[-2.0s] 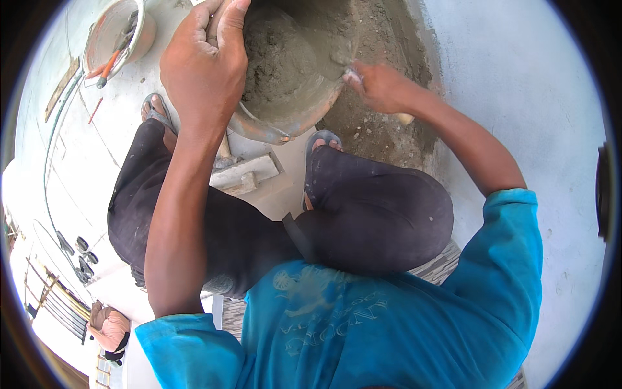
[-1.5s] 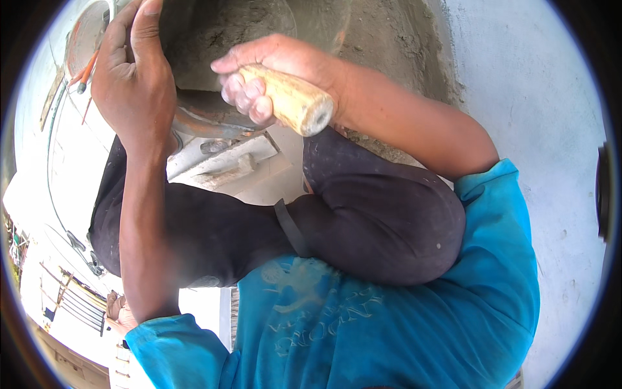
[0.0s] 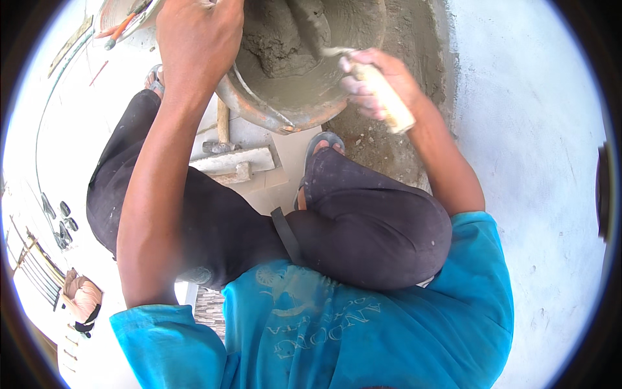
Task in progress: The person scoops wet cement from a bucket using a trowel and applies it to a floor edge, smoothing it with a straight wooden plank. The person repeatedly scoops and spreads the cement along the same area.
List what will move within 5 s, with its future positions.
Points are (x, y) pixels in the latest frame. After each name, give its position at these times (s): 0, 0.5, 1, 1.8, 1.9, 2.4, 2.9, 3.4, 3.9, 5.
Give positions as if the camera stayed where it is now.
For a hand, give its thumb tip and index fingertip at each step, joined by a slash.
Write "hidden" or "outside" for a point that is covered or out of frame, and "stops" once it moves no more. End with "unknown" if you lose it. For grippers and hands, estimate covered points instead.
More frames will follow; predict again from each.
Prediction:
orange cement bucket: (296, 47) (292, 44) (286, 50) (304, 50) (296, 52) (311, 51) (304, 51) (320, 42) (326, 54) (220, 23)
wooden-handled trowel: (332, 52) (304, 77) (284, 9) (357, 60) (327, 93) (324, 64) (378, 53) (362, 92) (351, 92) (379, 133)
left hand: outside outside outside outside outside outside outside outside (300, 8)/outside outside
right hand: (347, 60)/(333, 74) (323, 75)/(321, 94) (325, 53)/(325, 39) (361, 86)/(368, 65) (334, 110)/(337, 95) (353, 72)/(333, 86) (398, 101)/(406, 81) (385, 126)/(393, 108) (377, 105)/(382, 90) (395, 147)/(395, 142)

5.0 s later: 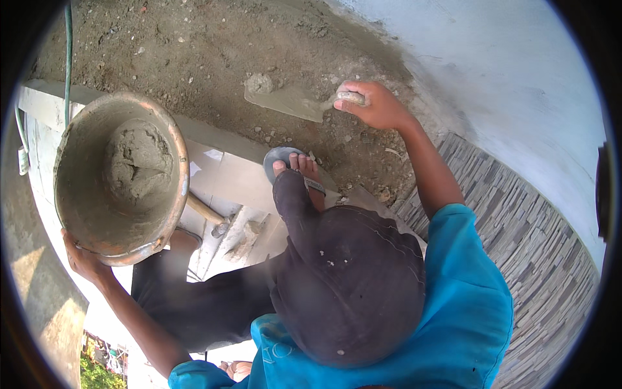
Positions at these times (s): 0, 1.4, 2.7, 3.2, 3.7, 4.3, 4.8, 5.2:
orange cement bucket: (122, 178) (119, 194) (124, 179) (124, 188) (123, 185) stops
wooden-handled trowel: (311, 105) (311, 49) (206, 83) (318, 66) (299, 43) (322, 49) (316, 65) (328, 55)
left hand: (64, 231)/(70, 225) (69, 244)/(73, 240) (73, 239)/(65, 230) (75, 247)/(69, 236) (75, 243)/(67, 234) stops
right hand: (337, 102)/(340, 92) (327, 53)/(335, 44) (260, 105)/(254, 82) (326, 76)/(332, 73) (310, 49)/(320, 44) (332, 57)/(342, 52) (331, 73)/(341, 67) (331, 67)/(342, 62)

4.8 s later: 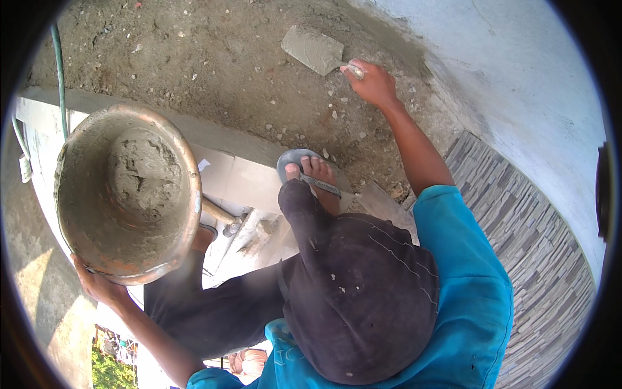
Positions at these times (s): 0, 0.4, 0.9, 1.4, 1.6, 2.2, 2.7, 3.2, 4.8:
wooden-handled trowel: (328, 59) (340, 49) (331, 54) (303, 48) (352, 45) (358, 28) (375, 37) (340, 16) (354, 53)
right hand: (344, 69)/(354, 62) (343, 62)/(355, 56) (343, 69)/(352, 60) (321, 68)/(324, 52) (352, 66)/(360, 55) (354, 49)/(364, 40) (365, 54)/(374, 45) (334, 37)/(346, 27) (358, 72)/(367, 67)

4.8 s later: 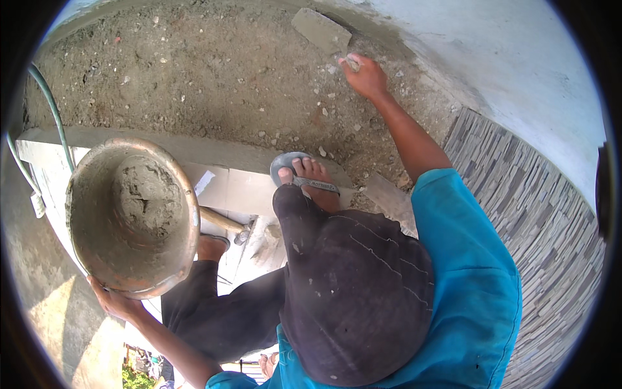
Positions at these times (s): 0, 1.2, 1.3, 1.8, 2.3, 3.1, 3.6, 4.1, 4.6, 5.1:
wooden-handled trowel: (333, 45) (352, 36) (344, 41) (336, 55) (336, 51) (314, 25) (325, 10) (309, 36) (318, 47) (322, 50)
right hand: (340, 62)/(349, 56) (353, 56)/(362, 47) (350, 62)/(359, 57) (343, 66)/(349, 63) (342, 65)/(351, 60) (313, 45)/(322, 31) (321, 29)/(330, 16) (314, 55)/(326, 49) (317, 61)/(326, 59) (323, 67)/(333, 63)

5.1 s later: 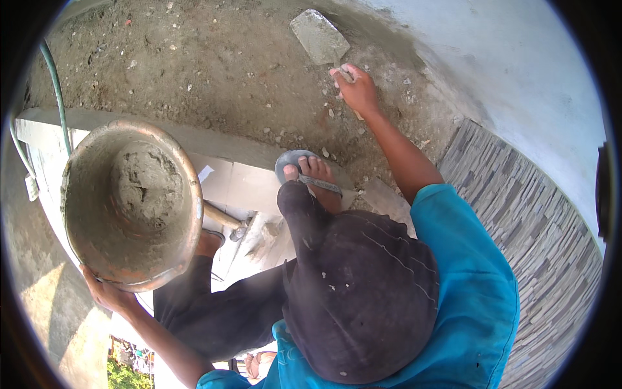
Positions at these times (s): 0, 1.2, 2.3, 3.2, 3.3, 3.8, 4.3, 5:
wooden-handled trowel: (331, 55) (321, 62) (307, 18) (346, 15) (355, 15) (362, 30) (352, 28) (311, 23)
left hand: (90, 270)/(83, 262) (88, 270)/(83, 264) (93, 273)/(88, 265) (90, 273)/(88, 265) (90, 272)/(88, 265) (95, 274)/(88, 266) (95, 274)/(87, 265) (93, 273)/(96, 267)
right hand: (332, 72)/(341, 69) (328, 71)/(328, 82) (308, 38)/(315, 26) (347, 36)/(358, 27) (356, 39)/(366, 31) (363, 52)/(372, 43) (353, 49)/(363, 38) (314, 43)/(321, 31)

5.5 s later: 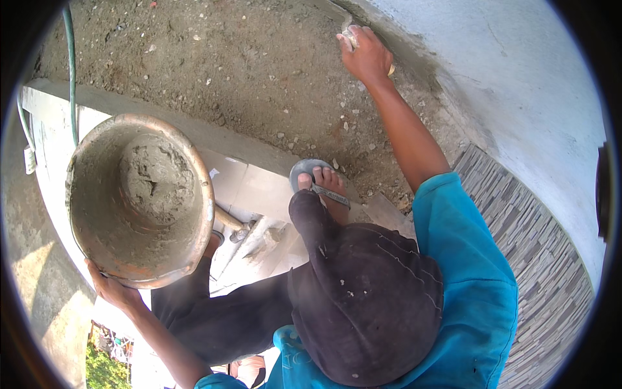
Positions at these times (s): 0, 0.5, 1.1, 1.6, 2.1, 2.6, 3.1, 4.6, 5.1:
orange cement bucket: (140, 200) (139, 202) (139, 200) (141, 200) (145, 203) (152, 208) (151, 207) (154, 214) (150, 210)
wooden-handled trowel: (345, 18) (331, 56) (331, 52) (317, 35) (278, 20) (247, 8) (262, 6) outside (297, 2)
left hand: (87, 261)/(91, 255) (88, 262)/(91, 256) (88, 260)/(92, 254) (90, 261)/(93, 254) (93, 263)/(100, 252) (101, 269)/(110, 256) stops
right hand: (338, 39)/(350, 28) (329, 67)/(331, 70) (333, 75)/(343, 67) (316, 57)/(324, 48) (283, 43)/(293, 35) (256, 12)/(270, 4) (275, 13)/(286, 5) (247, 21)/(259, 7) (293, 29)/(303, 18)

